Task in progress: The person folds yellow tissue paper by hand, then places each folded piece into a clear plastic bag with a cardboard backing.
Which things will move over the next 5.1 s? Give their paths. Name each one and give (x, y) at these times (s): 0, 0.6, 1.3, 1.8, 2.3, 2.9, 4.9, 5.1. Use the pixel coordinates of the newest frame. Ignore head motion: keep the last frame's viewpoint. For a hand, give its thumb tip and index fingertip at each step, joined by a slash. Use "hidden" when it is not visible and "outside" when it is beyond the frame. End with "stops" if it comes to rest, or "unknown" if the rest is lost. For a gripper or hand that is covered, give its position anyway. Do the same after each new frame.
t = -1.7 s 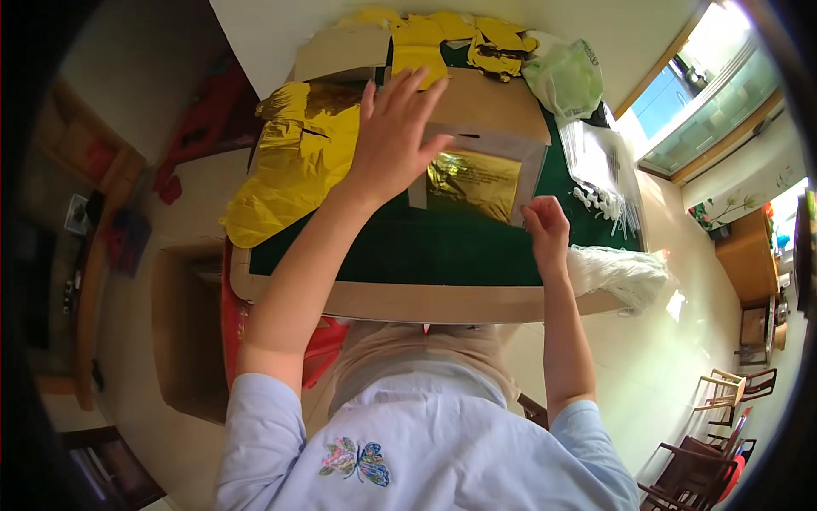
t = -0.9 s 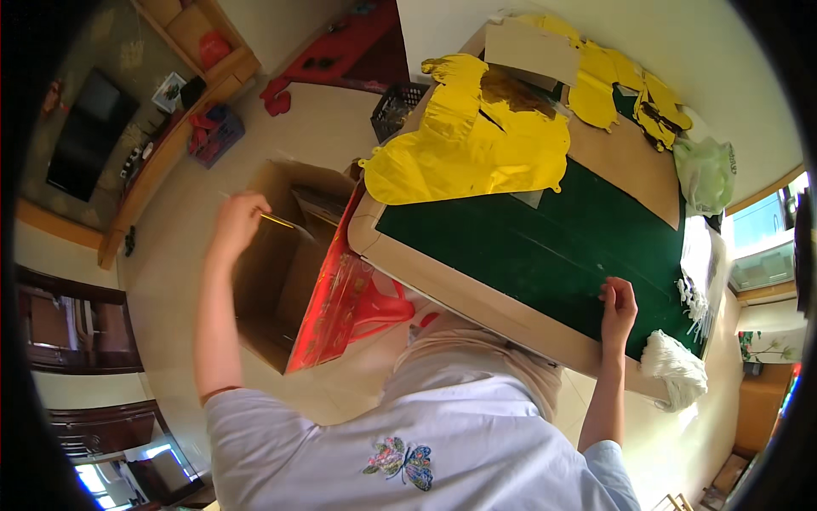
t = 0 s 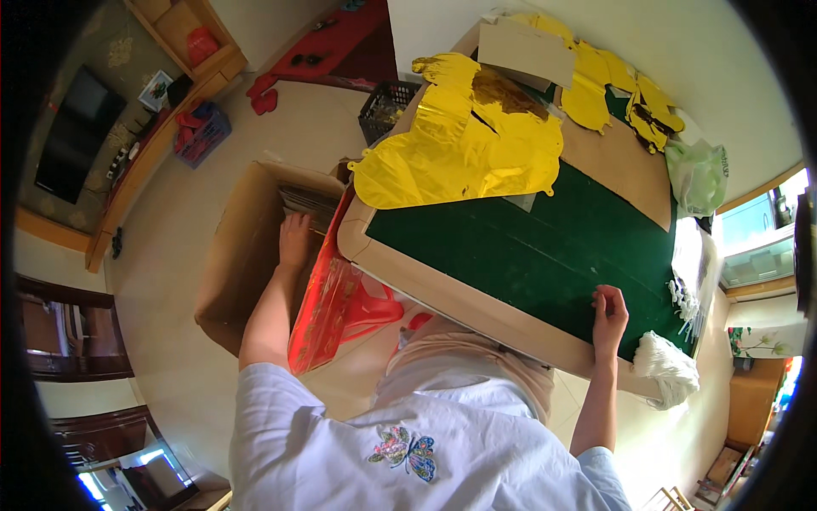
gold foil sheet shaped like an A: (460, 147) (460, 147) (485, 131) (485, 142) (306, 61) outside (623, 206) (624, 203)
left hand: (306, 230)/(308, 214) (520, 205)/(526, 192) (517, 181)/(510, 180) (477, 100)/(469, 100) (239, 43)/(241, 51) outside (572, 225)/(578, 195) (587, 236)/(596, 210)
right hand: (600, 294)/(598, 289) (561, 254)/(558, 246) (543, 201)/(540, 182) (529, 194)/(520, 175) (531, 200)/(520, 177) (532, 191)/(526, 171) (655, 242)/(670, 237) (645, 234)/(657, 218)

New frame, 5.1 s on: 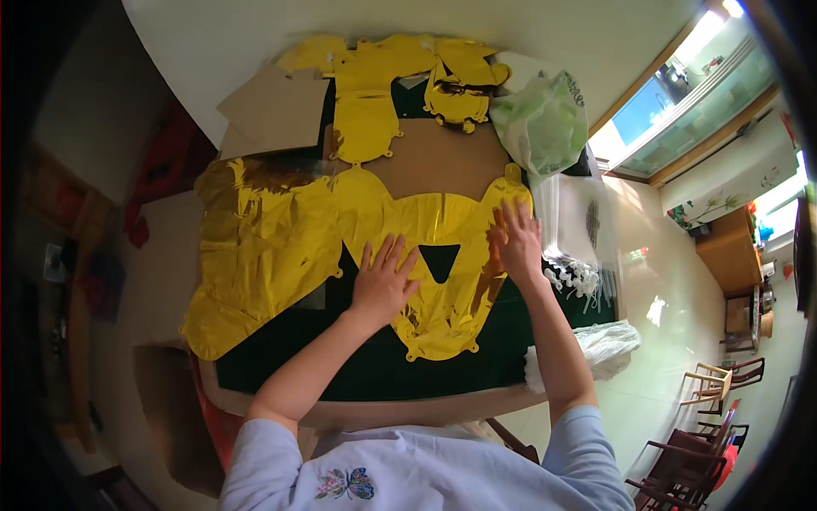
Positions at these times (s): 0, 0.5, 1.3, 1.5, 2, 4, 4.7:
gold foil letter sheet with rounded lobes: (461, 87) (461, 87) (456, 83) (464, 81) (455, 83) (536, 6) (490, 266)
left hand: (416, 280)/(413, 247) (424, 217)/(420, 190) (427, 245)/(430, 223) (433, 244)/(436, 223) (429, 228)/(429, 203) (447, 131)/(447, 101) (400, 287)/(401, 262)
right hand: (495, 230)/(504, 204) (469, 121)/(466, 116) (452, 115)/(455, 110) (457, 114)/(462, 117) (470, 76)/(474, 77) (651, 27)/(654, 8) (445, 356)/(446, 351)

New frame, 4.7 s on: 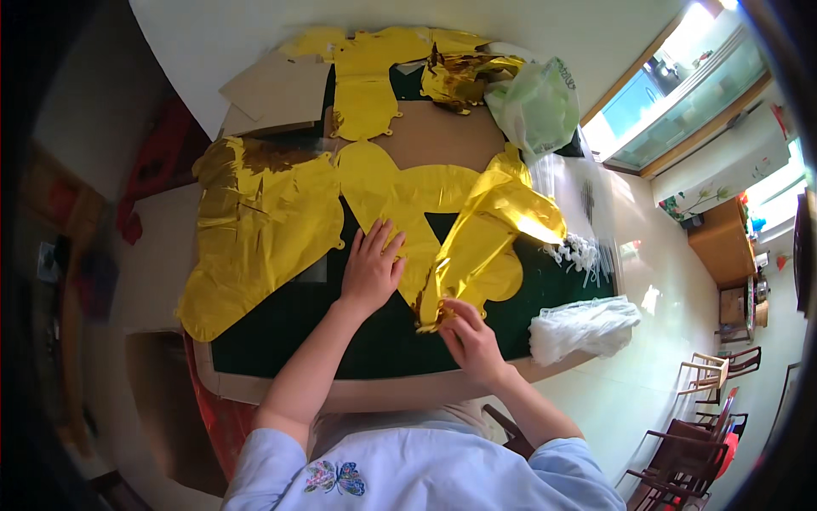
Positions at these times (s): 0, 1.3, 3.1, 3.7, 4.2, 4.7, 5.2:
gold foil letter sheet with rounded lobes: (492, 230) (464, 219) (463, 200) (453, 205) stops
left hand: (399, 261)/(400, 236) (403, 255)/(402, 232) (413, 272)/(417, 243) unknown
right hand: (448, 328)/(449, 323) (479, 196)/(486, 186) (434, 246)/(434, 221) (431, 248)/(434, 221) unknown

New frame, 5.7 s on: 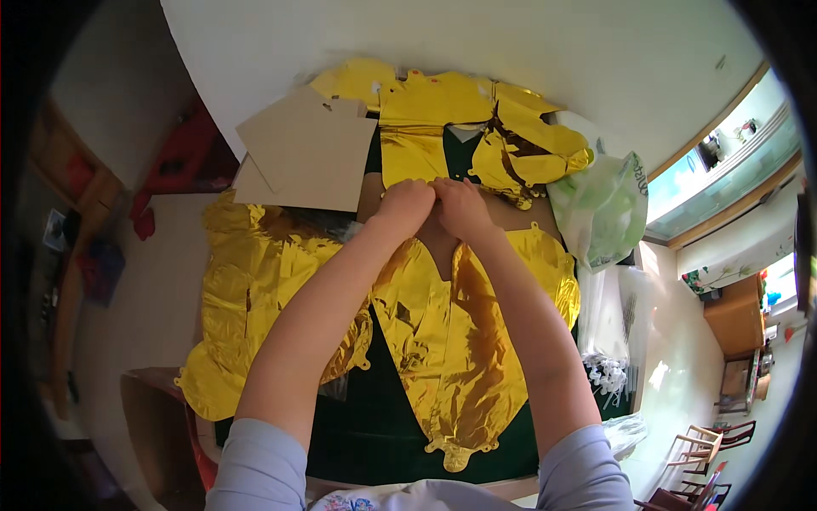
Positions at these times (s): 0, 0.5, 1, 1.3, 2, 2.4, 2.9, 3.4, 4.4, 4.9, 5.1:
gold foil letter sheet with long stem: (412, 143) (411, 142) (411, 142) (408, 139) (529, 34) (601, 94) (659, 213) (644, 281) (496, 359) (496, 353) (496, 353)
left hand: (422, 202)/(420, 199) (417, 177)/(411, 175) (418, 190)/(415, 192) (420, 181)/(414, 176) (432, 173)/(430, 158) (443, 189)/(436, 154) (521, 196)/(506, 169) (510, 233)/(511, 220) (478, 342)/(482, 314) (489, 382)/(495, 342) (490, 378)/(495, 338)
right hand: (444, 202)/(432, 191) (430, 180)/(437, 184) (438, 175)/(443, 175) (430, 180)/(433, 174) (637, 7)/(626, 3) (699, 99)/(687, 77) unknown

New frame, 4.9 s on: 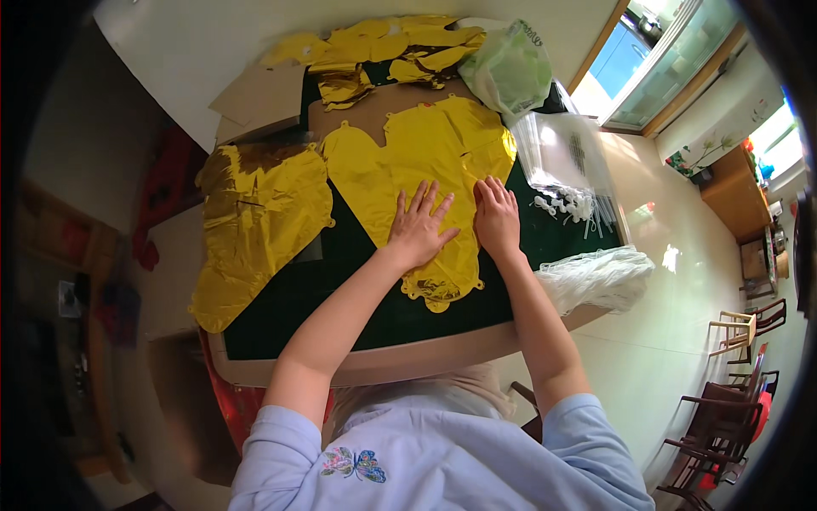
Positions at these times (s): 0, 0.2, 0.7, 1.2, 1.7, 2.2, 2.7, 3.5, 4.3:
left hand: (456, 231)/(449, 195) (455, 226)/(448, 190) (442, 252)/(448, 222) (455, 211)/(447, 179) unknown

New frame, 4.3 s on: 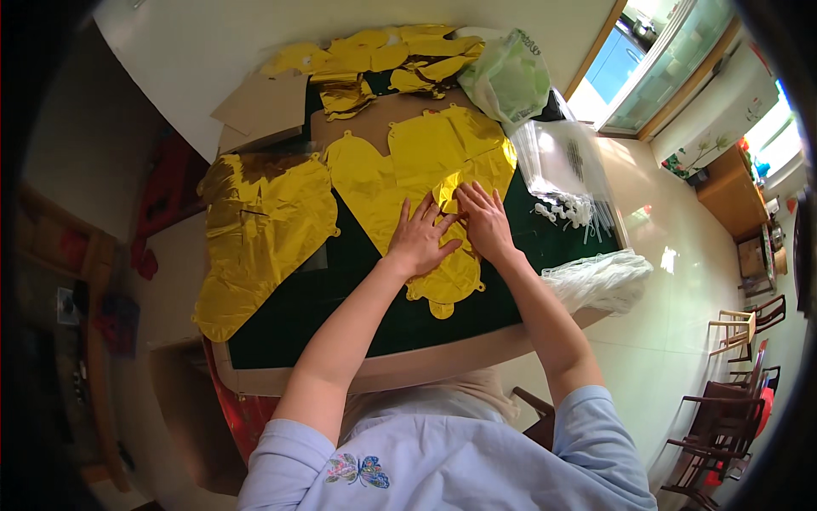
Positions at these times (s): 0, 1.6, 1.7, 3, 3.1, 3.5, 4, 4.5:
gold foil letter sheet with long stem: (447, 194) (446, 187) (447, 185) (440, 184) (439, 183) (440, 184) (436, 184) (431, 182)
left hand: (460, 244)/(458, 210) (454, 216)/(457, 192) stops
right hand: (472, 215)/(462, 190) (495, 138)/(506, 141) (493, 137)/(504, 139) (466, 146)/(464, 135) (468, 151)/(466, 139) (457, 152)/(455, 138) (448, 134)/(450, 123) (465, 107)/(461, 112)

